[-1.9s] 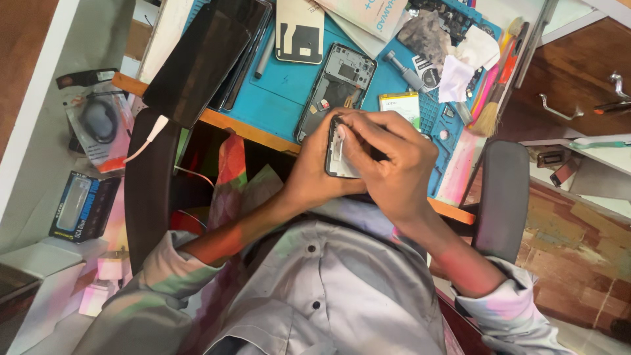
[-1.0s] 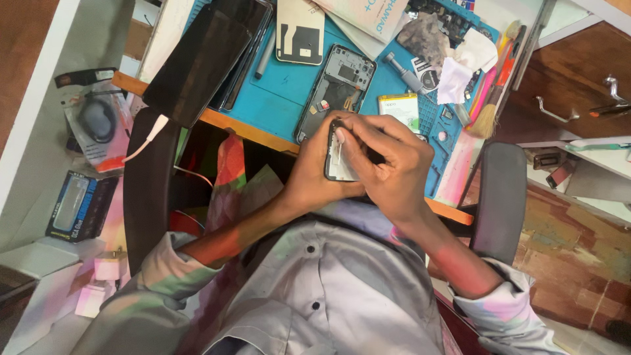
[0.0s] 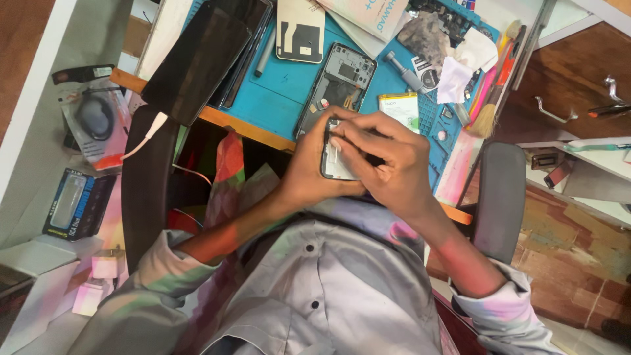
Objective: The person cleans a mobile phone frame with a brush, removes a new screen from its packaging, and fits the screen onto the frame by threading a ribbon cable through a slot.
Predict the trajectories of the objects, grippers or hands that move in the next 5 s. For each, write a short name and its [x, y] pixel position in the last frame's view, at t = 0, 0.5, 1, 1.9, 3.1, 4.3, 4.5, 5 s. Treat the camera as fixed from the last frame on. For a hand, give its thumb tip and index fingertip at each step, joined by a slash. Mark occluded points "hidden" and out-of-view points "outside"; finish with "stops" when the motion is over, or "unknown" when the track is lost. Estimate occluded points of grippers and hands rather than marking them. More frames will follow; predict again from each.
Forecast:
white and black phone frame: [343, 158] [342, 157] [338, 154] [346, 158] [351, 143] [362, 172] [350, 170] [349, 170]
left hand: [367, 186]/[357, 121] [368, 186]/[361, 125] [369, 184]/[360, 120] [374, 192]/[367, 127] [364, 190]/[361, 124] [346, 154]/[350, 75] [320, 123]/[363, 85] [304, 125]/[377, 97]
right hand: [338, 142]/[339, 125] [341, 135]/[347, 117] [334, 144]/[338, 128] [347, 137]/[353, 117] [334, 160]/[329, 150] [350, 133]/[351, 117] [358, 124]/[361, 106] [355, 123]/[364, 105]

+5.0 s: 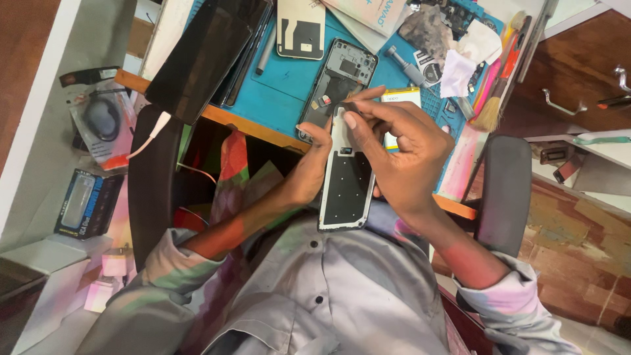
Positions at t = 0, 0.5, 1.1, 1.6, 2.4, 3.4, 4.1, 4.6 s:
white and black phone frame: [348, 168] [347, 170] [345, 171] [339, 176] [334, 178] [331, 167] [327, 153] [331, 149]
left hand: [302, 123]/[376, 95] [307, 119]/[367, 104] [303, 110]/[379, 97] [329, 125]/[362, 122] [317, 106]/[373, 140] [312, 104]/[357, 108] [306, 99]/[342, 106] [305, 97]/[342, 106]
right hand: [353, 120]/[362, 102] [350, 120]/[360, 106] [349, 120]/[360, 106] [342, 127]/[347, 111] [334, 138]/[333, 123] [326, 143]/[327, 129] [311, 165]/[312, 153] [313, 172]/[314, 158]

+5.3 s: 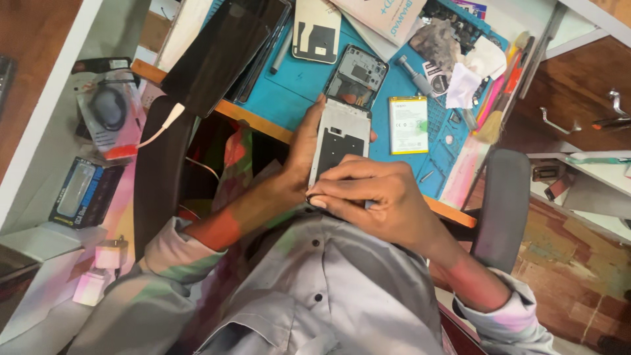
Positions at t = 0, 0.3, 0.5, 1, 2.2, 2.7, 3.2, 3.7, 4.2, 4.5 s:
white and black phone frame: [340, 151] [348, 155] [352, 164] [356, 169] stops
left hand: [319, 93]/[354, 99] [326, 91]/[368, 101] [338, 100]/[386, 150] [346, 106]/[386, 152] [346, 103]/[388, 145] [349, 105]/[388, 154] [348, 106]/[386, 147] [346, 106]/[386, 152] [348, 108]/[385, 152] [349, 108]/[385, 158]
right hand: [319, 200]/[313, 186] [348, 161]/[345, 149] [376, 119]/[376, 103] [376, 116]/[380, 99] [373, 117]/[379, 102] [373, 122]/[376, 107] [368, 121]/[374, 106] [370, 120]/[376, 105] stops

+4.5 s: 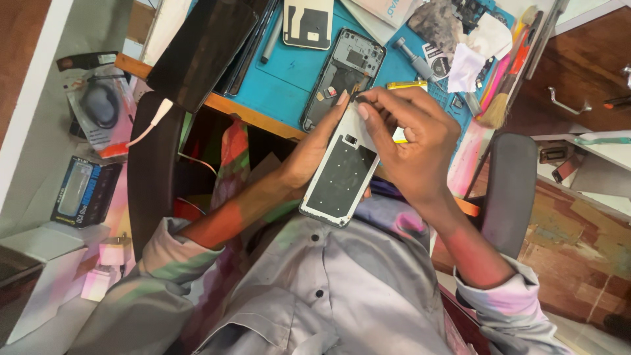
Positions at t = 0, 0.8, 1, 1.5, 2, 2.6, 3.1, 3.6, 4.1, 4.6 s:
white and black phone frame: [346, 162] [346, 162] [345, 162] [346, 161] [340, 160] [338, 147] [337, 144] stops
left hand: [338, 96]/[379, 148] [338, 98]/[381, 144] [336, 96]/[380, 141] [338, 97]/[380, 140] [328, 89]/[377, 108] [316, 83]/[362, 93] [317, 84]/[355, 92] [314, 81]/[354, 90] [318, 84]/[352, 93] [317, 78]/[353, 88]
right hand: [364, 109]/[369, 92] [362, 107]/[367, 92] [357, 114]/[360, 98] [364, 105]/[368, 87] [335, 136]/[338, 119] [317, 177]/[314, 161] [322, 182]/[315, 167] [319, 179]/[317, 166] [318, 208]/[309, 195] [320, 209]/[309, 198]

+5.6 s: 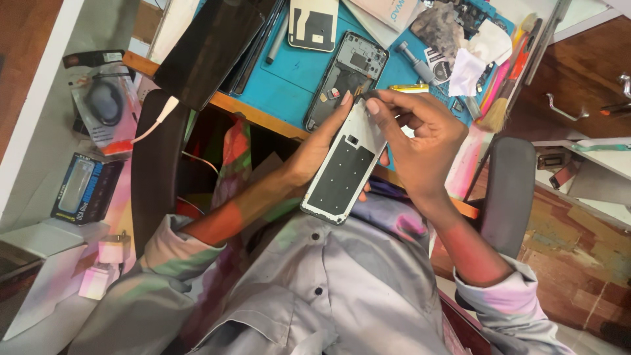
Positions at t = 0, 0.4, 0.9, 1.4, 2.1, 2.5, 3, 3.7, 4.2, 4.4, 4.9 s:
white and black phone frame: [350, 160] [349, 160] [341, 159] [338, 149] [330, 159] [349, 99] [357, 109] [368, 152] [359, 153] [358, 156] [363, 154]
small dark scraper blade: [368, 96] [364, 97] hidden hidden [374, 110] [416, 87] [437, 77] [356, 116] hidden hidden hidden
left hand: [340, 94]/[387, 140] [341, 95]/[379, 142] [329, 90]/[373, 107] [334, 88]/[376, 104] [313, 76]/[364, 93] [342, 121]/[358, 74] [375, 145]/[305, 24] [388, 183]/[364, 78] [384, 183]/[373, 87] [381, 186]/[380, 93] [383, 185]/[379, 93]
right hand: [375, 106]/[381, 90] [370, 104]/[376, 91] [338, 137]/[341, 122] [317, 193]/[308, 181] [382, 113]/[374, 106] [420, 88]/[412, 78] [441, 84]/[443, 71] [363, 123]/[373, 110] [360, 127]/[366, 113] [355, 132]/[359, 116] [360, 123]/[368, 111]

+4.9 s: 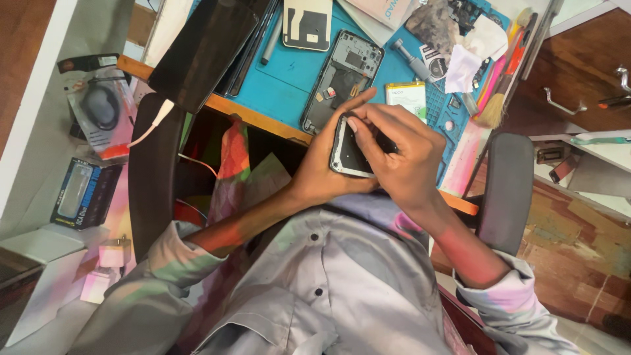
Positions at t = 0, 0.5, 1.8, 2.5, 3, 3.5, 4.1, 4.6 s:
white and black phone frame: [358, 153] [354, 156] [352, 155] [352, 115] [346, 110] [357, 129] [348, 152] [333, 143]
red-handled brush: [514, 65] [514, 65] [514, 65] [514, 65] [514, 65] [509, 70] [466, 115] [484, 122]
small dark scraper blade: hidden hidden hidden [497, 70] [463, 113] [463, 113] hidden hidden
left hand: [378, 184]/[373, 92] [377, 187]/[372, 107] [369, 188]/[366, 122] [357, 153]/[333, 40] [351, 154]/[326, 33] [358, 171]/[352, 54] [305, 99]/[346, 57] [297, 88]/[348, 57]
right hand: [354, 122]/[362, 109] [348, 133]/[350, 117] [345, 134]/[347, 117] [518, 52]/[505, 61] [478, 93]/[506, 78] [490, 90]/[506, 87] [406, 117]/[430, 102] [447, 94]/[437, 72]

